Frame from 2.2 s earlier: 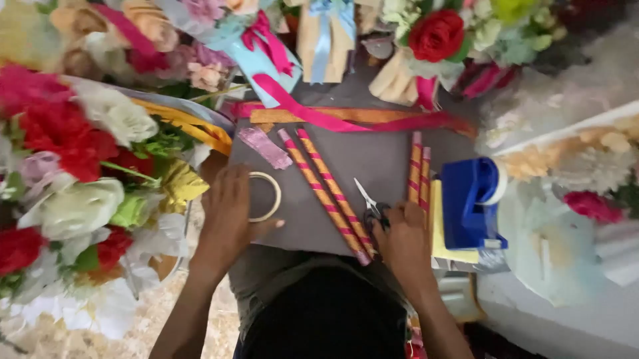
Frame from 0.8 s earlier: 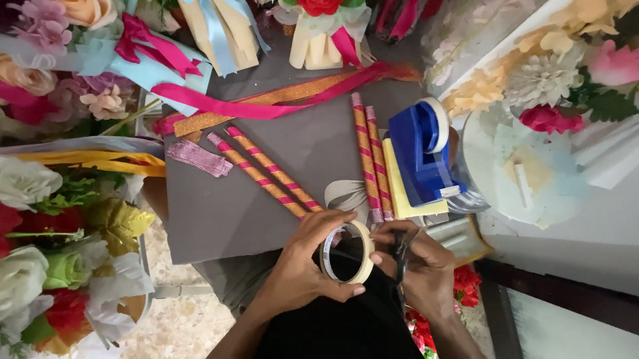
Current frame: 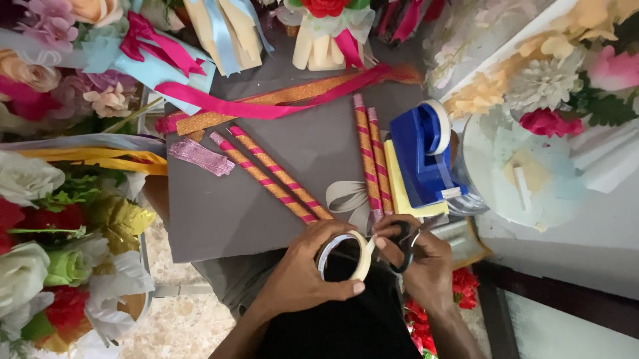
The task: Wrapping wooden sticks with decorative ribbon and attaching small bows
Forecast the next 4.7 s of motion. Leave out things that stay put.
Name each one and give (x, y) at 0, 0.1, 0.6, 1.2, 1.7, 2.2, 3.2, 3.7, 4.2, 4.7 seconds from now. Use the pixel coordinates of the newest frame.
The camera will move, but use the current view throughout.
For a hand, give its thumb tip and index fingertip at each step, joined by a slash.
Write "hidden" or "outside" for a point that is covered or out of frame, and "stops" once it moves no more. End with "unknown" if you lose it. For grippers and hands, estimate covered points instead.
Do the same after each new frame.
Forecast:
cream tape roll: (343, 259) (339, 257) (338, 262) (346, 268) (364, 282) (371, 291) (415, 281) (419, 276) (420, 265) (424, 268)
black-handled scissors: (408, 242) (407, 244) (407, 245) (407, 242) (416, 243) (447, 248) (477, 212) (475, 208) (469, 206) (464, 207)
left hand: (362, 283)/(357, 235) (357, 279)/(351, 229) (354, 276)/(351, 233) (361, 283)/(360, 230) (374, 314)/(380, 249) (384, 294)/(386, 270) (438, 259)/(439, 274) (446, 249)/(440, 271) (450, 226)/(451, 252) (448, 220)/(456, 237)
right hand: (376, 243)/(376, 238) (376, 245)/(376, 234) (372, 250)/(375, 235) (372, 243)/(373, 244) (386, 243)/(386, 247) (410, 246)/(408, 250) (450, 216)/(445, 221) (448, 210)/(444, 218) (445, 212)/(447, 220) (445, 211)/(449, 216)

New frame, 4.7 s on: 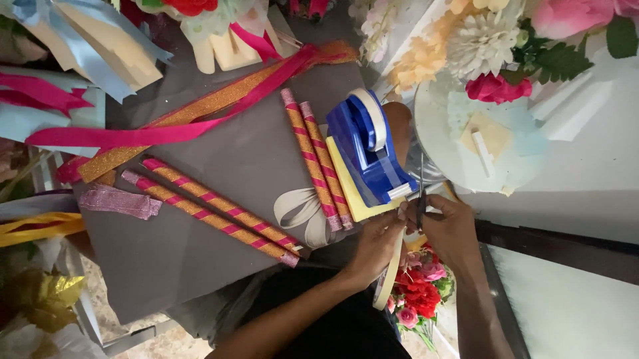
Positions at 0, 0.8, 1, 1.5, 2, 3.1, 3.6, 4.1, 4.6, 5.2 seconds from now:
cream tape roll: (388, 272) (386, 273) (386, 273) (384, 272) (384, 272) (359, 290) stops
black-handled scissors: (420, 197) (435, 236) (432, 240) (430, 238) (429, 238) (399, 230) stops
left hand: (405, 215)/(417, 232) (399, 219)/(415, 235) (398, 218)/(413, 234) (399, 219)/(413, 231) (400, 218)/(413, 231) (383, 240)/(392, 263) stops
right hand: (400, 206)/(407, 209) (428, 251)/(432, 260) (422, 252)/(429, 263) (423, 247)/(432, 261) (419, 244)/(430, 261) (401, 214)/(411, 222) (391, 213)/(404, 214) (393, 210)/(410, 221) (396, 214)/(409, 215) (404, 204)/(418, 217)

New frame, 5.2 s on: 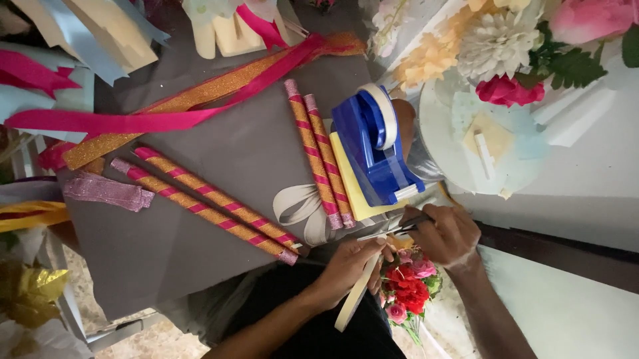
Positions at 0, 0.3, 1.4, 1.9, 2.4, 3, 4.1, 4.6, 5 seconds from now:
cream tape roll: (357, 290) (357, 288) (357, 287) (360, 287) (381, 274) stops
black-handled scissors: (399, 228) (415, 220) (413, 219) (426, 218) (442, 244) (427, 234) (441, 242) (428, 247) (425, 243)
left hand: (386, 239)/(393, 263) (385, 239)/(391, 262) (387, 240)/(392, 261) (389, 239)/(395, 261) (402, 221)/(415, 234) (403, 217)/(415, 225) stops
right hand: (409, 206)/(422, 218) (419, 198)/(437, 214) (410, 206)/(426, 211) (408, 212)/(426, 213) (417, 234)/(427, 228) (405, 233)/(413, 218) (422, 257)/(426, 262) (418, 258)/(431, 272) (413, 257)/(420, 271)

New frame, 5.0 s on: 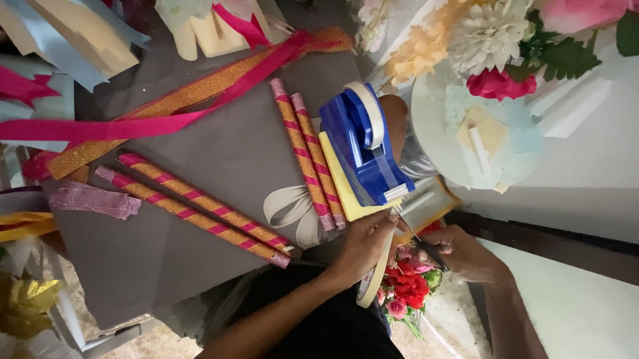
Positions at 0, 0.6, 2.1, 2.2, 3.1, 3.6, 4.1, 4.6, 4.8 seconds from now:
black-handled scissors: (419, 242) (424, 247) (426, 231) (430, 242) (418, 246) (419, 244) (429, 249) (425, 237) (404, 230)
right hand: (407, 256)/(415, 270) (416, 256)/(425, 272) (406, 243)/(416, 236) (420, 251)/(426, 256) (406, 257)/(421, 270) (408, 254)/(423, 268) (422, 264)/(432, 276) (399, 256)/(404, 235) (391, 243)/(408, 236)

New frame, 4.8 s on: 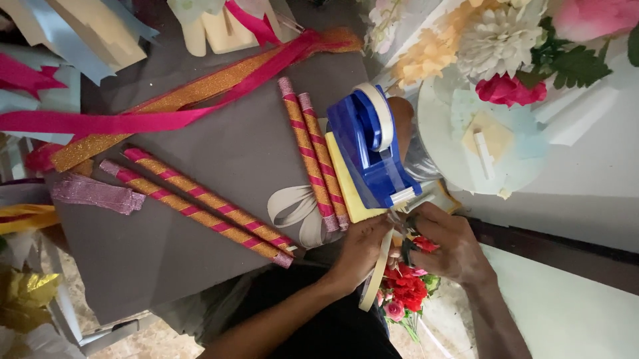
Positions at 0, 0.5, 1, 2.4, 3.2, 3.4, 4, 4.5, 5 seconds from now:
black-handled scissors: (406, 232) (416, 233) (423, 255) (432, 257) (405, 234) (401, 233) (424, 255) (417, 251) (416, 250)
left hand: (392, 224)/(405, 230) (388, 223)/(402, 236) (392, 222)/(402, 244) (388, 220)/(398, 239) (391, 226)/(396, 239) (392, 227)/(393, 241) (387, 226)/(396, 244) stops
right hand: (393, 245)/(410, 239) (403, 247)/(414, 240) (412, 266)/(416, 277) (432, 261)/(441, 278) (395, 244)/(415, 241) (392, 242)/(419, 238) (409, 266)/(427, 270) (406, 262)/(412, 271) (409, 259)/(418, 272)

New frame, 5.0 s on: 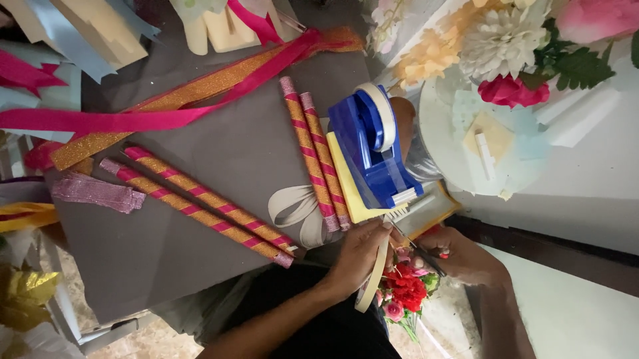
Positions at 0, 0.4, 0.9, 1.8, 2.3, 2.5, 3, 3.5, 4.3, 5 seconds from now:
black-handled scissors: (417, 249) (417, 250) (429, 258) (397, 232) (421, 259) (422, 259) (417, 254) (415, 250) (414, 249) (427, 258)
left hand: (390, 224)/(400, 245) (391, 230)/(401, 251) (387, 223)/(399, 241) (388, 223)/(385, 243) (385, 227)/(395, 247) (384, 227)/(394, 247) (385, 227)/(395, 248) (385, 228)/(394, 248) (387, 233)/(396, 256) (381, 223)/(391, 244)
right hand: (411, 258)/(419, 271) (407, 261)/(417, 268) (420, 273)/(441, 277) (406, 241)/(419, 242) (406, 270)/(407, 273) (411, 271)/(418, 278) (410, 264)/(417, 272) (404, 263)/(404, 269) (408, 261)/(413, 270) (422, 273)/(436, 281)

